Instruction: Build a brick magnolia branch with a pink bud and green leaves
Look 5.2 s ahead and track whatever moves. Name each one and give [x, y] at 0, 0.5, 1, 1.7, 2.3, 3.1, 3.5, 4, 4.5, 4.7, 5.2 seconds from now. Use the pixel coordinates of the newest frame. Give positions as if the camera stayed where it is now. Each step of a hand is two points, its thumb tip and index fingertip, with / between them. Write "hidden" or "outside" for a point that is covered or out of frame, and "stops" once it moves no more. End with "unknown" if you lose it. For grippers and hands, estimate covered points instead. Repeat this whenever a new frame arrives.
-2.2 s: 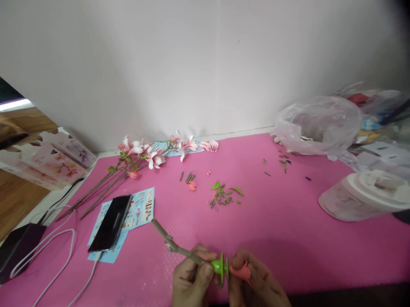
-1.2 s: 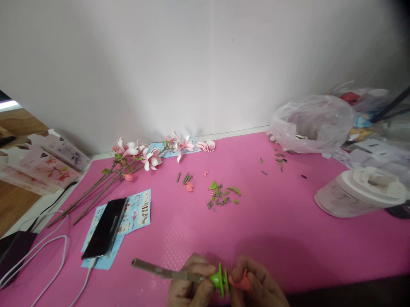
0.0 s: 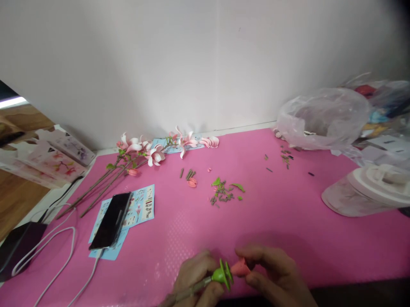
brick magnolia branch with green rings and pink bud: [220, 275] [221, 281] [227, 277] [220, 268] [222, 270] [225, 281] [226, 281] [228, 269] [222, 269] [221, 271] [222, 274]
right hand: [243, 273]/[239, 253] [244, 286]/[241, 273] [255, 270]/[247, 265] [241, 274]/[233, 260] [245, 273]/[235, 256] [245, 293]/[239, 274] [244, 288]/[244, 276] [246, 272]/[239, 254] [239, 279]/[236, 266] [238, 278]/[237, 269] [242, 269]/[236, 267]

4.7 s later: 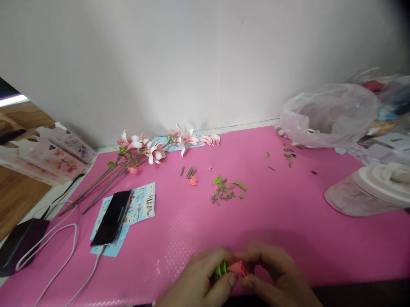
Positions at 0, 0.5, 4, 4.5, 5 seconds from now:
brick magnolia branch with green rings and pink bud: [222, 269] [223, 273] [181, 282] outside outside
left hand: [235, 277]/[246, 269] [233, 278]/[237, 284] [227, 255]/[230, 273] unknown
right hand: [239, 277]/[238, 268] [243, 268]/[236, 266] unknown

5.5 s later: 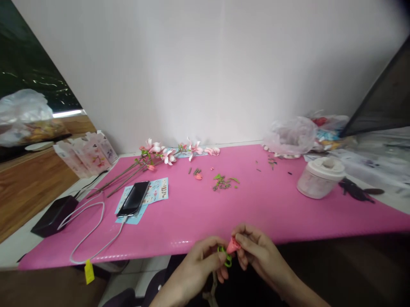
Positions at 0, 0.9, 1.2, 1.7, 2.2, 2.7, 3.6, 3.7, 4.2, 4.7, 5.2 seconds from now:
brick magnolia branch with green rings and pink bud: [225, 256] [227, 202] [224, 203] stops
left hand: [227, 257]/[235, 256] [229, 197]/[232, 203] [227, 195]/[230, 205] [226, 194]/[229, 202] [226, 196]/[228, 203] [227, 198]/[229, 205] [227, 197]/[228, 204] [226, 197]/[228, 204] [226, 196]/[229, 203] [223, 205]/[228, 201] [223, 206]/[227, 202]
right hand: [235, 233]/[233, 239] [235, 190]/[230, 195] [232, 194]/[226, 194] [233, 198]/[227, 194] [231, 196]/[226, 197] [231, 195]/[228, 199] [232, 197]/[228, 198] stops

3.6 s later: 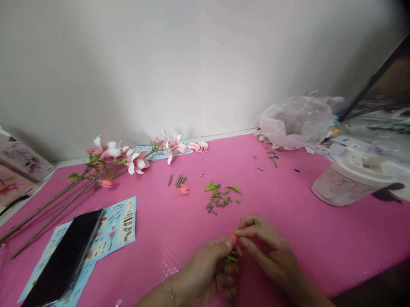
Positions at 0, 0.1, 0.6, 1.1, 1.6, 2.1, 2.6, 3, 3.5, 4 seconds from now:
brick magnolia branch with green rings and pink bud: [233, 253] [232, 254] [232, 252] [233, 257] [233, 262] [234, 263] [234, 257] [228, 268] [228, 282] [221, 268]
left hand: [233, 236]/[238, 252] [232, 237]/[238, 251] [232, 234]/[239, 250] [229, 255]/[238, 248] [229, 259]/[237, 251] [227, 258]/[238, 254] [229, 254]/[236, 244] [214, 257]/[232, 250] [214, 274]/[237, 271] [208, 260]/[223, 257]
right hand: [244, 238]/[238, 242] [243, 239]/[236, 238] [241, 237]/[232, 235] [243, 238]/[237, 237] [244, 242]/[236, 242] [248, 249]/[242, 247] [251, 247]/[245, 244] [250, 236]/[239, 227] [215, 207]/[215, 212] [201, 201]/[201, 207]

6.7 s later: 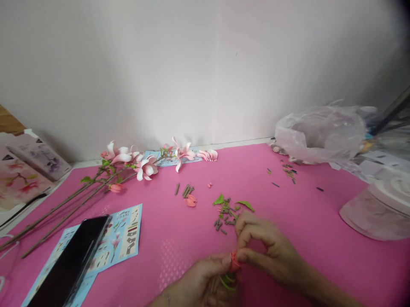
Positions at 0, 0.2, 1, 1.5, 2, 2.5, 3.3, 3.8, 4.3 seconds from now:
brick magnolia branch with green rings and pink bud: [229, 279] [228, 277] [228, 275] [226, 268] [230, 256] [238, 248] [244, 262] [237, 246] [236, 255]
left hand: [232, 261]/[235, 270] [232, 260]/[234, 268] [231, 257]/[231, 270] [224, 244]/[235, 267] [227, 248]/[239, 248] [234, 263]/[250, 267] [238, 273]/[251, 286] [234, 267]/[248, 275] [232, 258]/[242, 268]
right hand: [235, 252]/[244, 260] [235, 248]/[243, 259] [237, 251]/[242, 258] [235, 240]/[241, 251] [238, 233]/[235, 234] [246, 219]/[234, 211] [252, 273]/[252, 257] [247, 245]/[243, 241] [247, 272]/[235, 247]

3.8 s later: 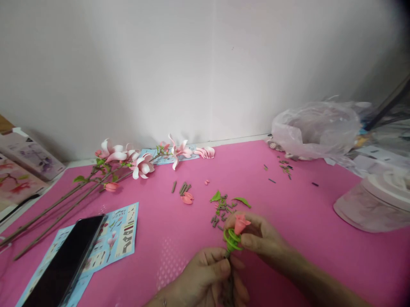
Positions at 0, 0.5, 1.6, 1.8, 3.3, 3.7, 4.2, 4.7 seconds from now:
brick magnolia branch with green rings and pink bud: [232, 241] [231, 250] [231, 261] [230, 259] [230, 254] [230, 262] [230, 265] [225, 267]
left hand: [229, 262]/[243, 270] [227, 254]/[238, 263] [226, 257]/[236, 282] [227, 256]/[237, 284] [222, 244]/[242, 253] [225, 252]/[237, 244] [226, 261]/[234, 258] [225, 248]/[233, 259]
right hand: [242, 241]/[238, 237] [242, 267]/[230, 243] [244, 279]/[235, 252] [243, 282]/[232, 250] [242, 249]/[230, 237] [249, 250]/[225, 235] [252, 266]/[234, 248] [229, 244]/[218, 238]

